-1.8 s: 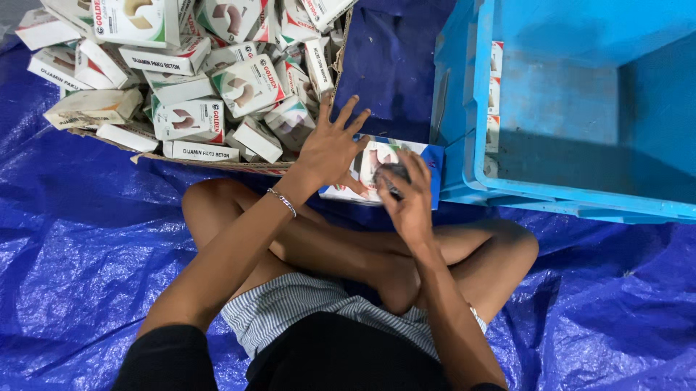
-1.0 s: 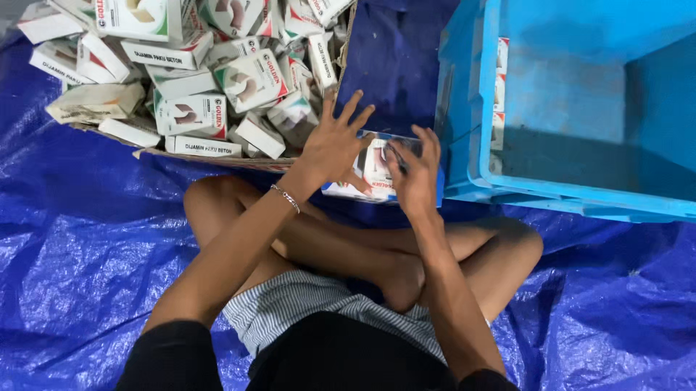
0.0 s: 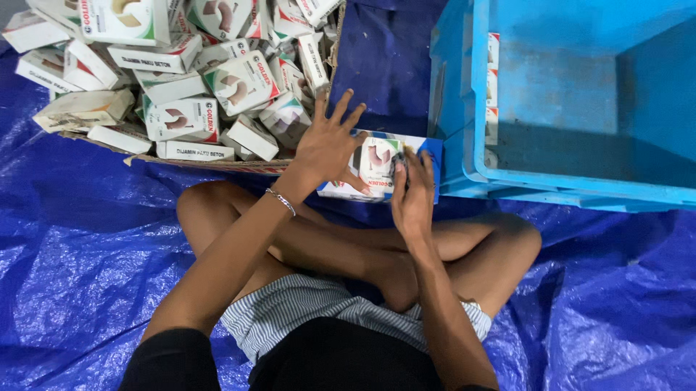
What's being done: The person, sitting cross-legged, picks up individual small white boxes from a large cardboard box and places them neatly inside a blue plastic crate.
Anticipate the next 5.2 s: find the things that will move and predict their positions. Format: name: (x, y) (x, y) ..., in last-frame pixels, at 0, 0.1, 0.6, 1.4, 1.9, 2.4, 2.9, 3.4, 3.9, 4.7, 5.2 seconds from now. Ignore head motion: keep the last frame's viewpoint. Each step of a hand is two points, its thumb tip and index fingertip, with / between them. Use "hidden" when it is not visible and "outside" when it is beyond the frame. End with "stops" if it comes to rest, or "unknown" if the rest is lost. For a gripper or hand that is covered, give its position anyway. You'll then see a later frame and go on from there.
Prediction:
dark gray wiping cloth: (400, 166) (401, 179) (405, 134) (420, 175) (413, 183) (410, 162) (409, 150) (417, 174) (414, 188) (407, 171) (403, 142)
left hand: (371, 195)/(364, 136) (369, 195)/(363, 137) (366, 194)/(363, 135) (346, 155)/(357, 141) (362, 185)/(362, 146) (361, 182)/(362, 144) (355, 183)/(364, 144) (358, 185)/(360, 135) (358, 149)/(360, 143) (366, 190)/(366, 141) (365, 191)/(365, 141)
right hand: (399, 165)/(404, 151) (395, 179)/(401, 164) (395, 130)/(403, 124) (414, 160)/(414, 165) (404, 171)/(412, 173) (401, 147)/(409, 154) (396, 138)/(403, 143) (405, 158)/(409, 162) (401, 173)/(409, 174) (397, 157)/(404, 162) (392, 131)/(399, 135)

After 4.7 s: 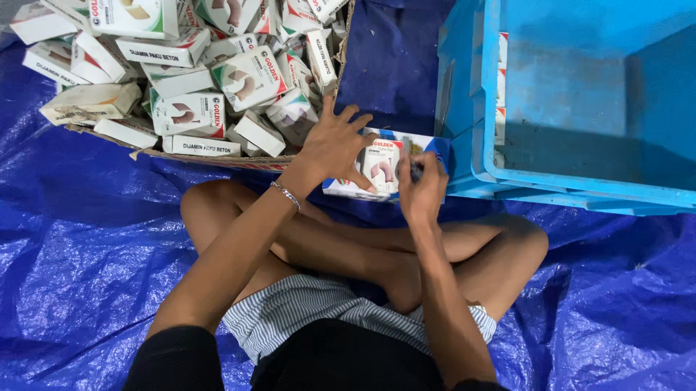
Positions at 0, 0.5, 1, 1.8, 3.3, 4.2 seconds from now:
small white Golden box: (382, 166) (381, 165) (381, 168) (389, 149) (368, 160) (377, 158)
dark gray wiping cloth: (414, 171) (411, 141) (416, 159) (423, 184) (376, 166) (406, 166)
left hand: (373, 189)/(374, 140) (372, 190)/(373, 140) (368, 189)/(372, 137) (382, 155)/(375, 128) (367, 181)/(366, 138) (374, 184)/(367, 140)
right hand: (405, 156)/(412, 161) (400, 130)/(407, 134) (396, 152)/(413, 147) (410, 176)/(426, 165) (369, 164)/(370, 152) (393, 163)/(400, 156)

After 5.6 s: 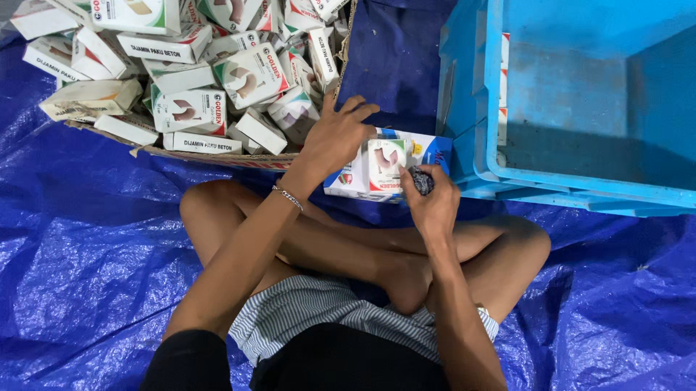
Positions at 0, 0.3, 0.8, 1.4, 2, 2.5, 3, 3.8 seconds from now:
dark gray wiping cloth: (421, 180) (421, 182) (417, 152) (414, 176) (424, 155) (419, 190) (420, 158) (419, 189)
left hand: (371, 143)/(371, 138) (385, 186)/(371, 145) (374, 194)/(370, 140) (375, 195)/(371, 140) (367, 181)/(375, 134) (365, 134)/(369, 126) (366, 184)/(370, 139) (384, 180)/(370, 140)
right hand: (402, 170)/(418, 169) (402, 172)/(419, 173) (404, 137)/(414, 139) (398, 163)/(405, 163) (405, 145)/(413, 138) (401, 176)/(414, 175) (408, 149)/(423, 142) (411, 175)/(420, 171)

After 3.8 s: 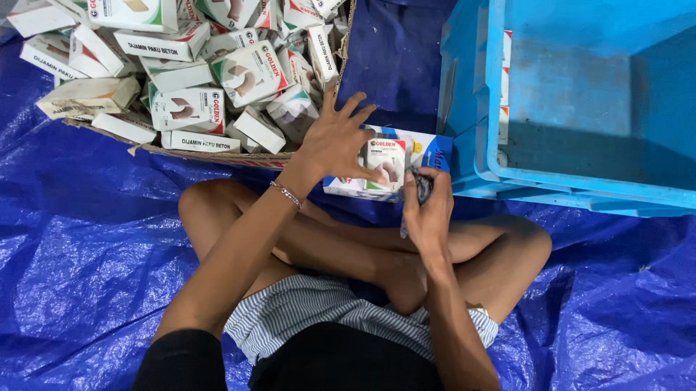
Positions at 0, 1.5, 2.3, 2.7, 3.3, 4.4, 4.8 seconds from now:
dark gray wiping cloth: (420, 188) (416, 191) (425, 151) (396, 161) (390, 161) (409, 153) (411, 178)
left hand: (384, 179)/(371, 138) (374, 190)/(375, 154) (374, 187)/(383, 119) (376, 187)/(379, 131) stops
right hand: (412, 174)/(421, 170) (390, 193)/(401, 165) (421, 147)/(421, 125) (386, 159)/(387, 143) (374, 158)/(379, 144) (398, 146)/(406, 135) (395, 178)/(403, 165)

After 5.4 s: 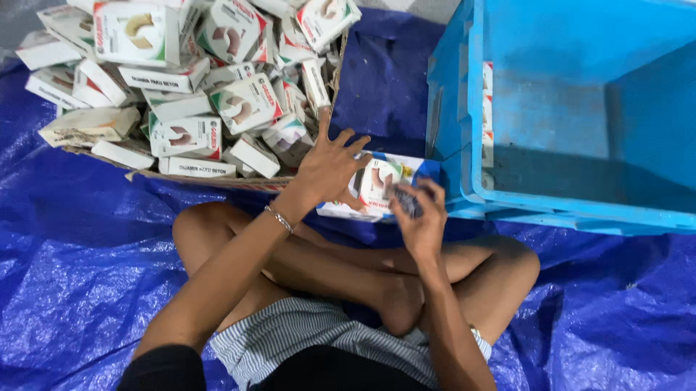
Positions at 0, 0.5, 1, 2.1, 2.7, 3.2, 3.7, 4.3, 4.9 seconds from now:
dark gray wiping cloth: (407, 201) (411, 200) (414, 172) (414, 187) (414, 194) (408, 202) (409, 162) (407, 208) (406, 172)
left hand: (365, 210)/(368, 158) (367, 211)/(368, 156) (364, 210)/(369, 155) (355, 199)/(364, 159) (364, 198)/(367, 159) (364, 197)/(366, 158) (363, 197)/(365, 157) (371, 166)/(369, 149) (368, 216)/(368, 158)
right hand: (394, 197)/(401, 183) (398, 188)/(406, 196) (407, 162)/(409, 161) (405, 174)/(416, 168) (404, 183)/(417, 178) (400, 194)/(411, 190) (392, 157)/(404, 152) (389, 201)/(403, 191) (401, 169)/(407, 159)

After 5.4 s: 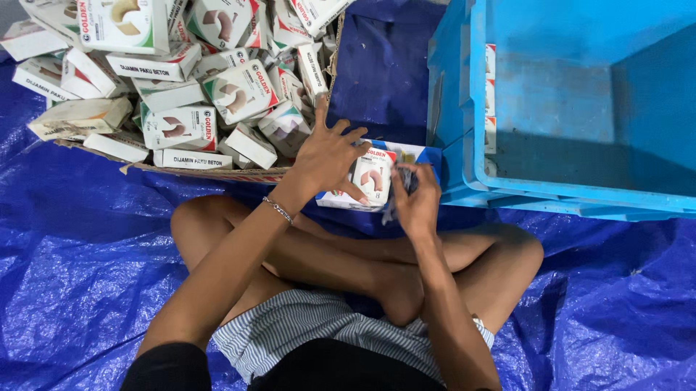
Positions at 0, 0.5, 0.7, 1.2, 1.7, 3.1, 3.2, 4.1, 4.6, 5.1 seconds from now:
dark gray wiping cloth: (403, 180) (396, 157) (378, 176) (386, 161) (396, 165) (378, 168) (377, 183) (398, 166) (396, 185) (382, 189)
right hand: (396, 169)/(399, 164) (385, 149)/(385, 138) (367, 176)/(368, 162) (375, 159)/(376, 148) (387, 163)/(391, 152) (364, 164)/(368, 154) (360, 181)/(364, 170) (385, 159)/(392, 152) (382, 181)/(386, 174) (367, 185)/(372, 178)

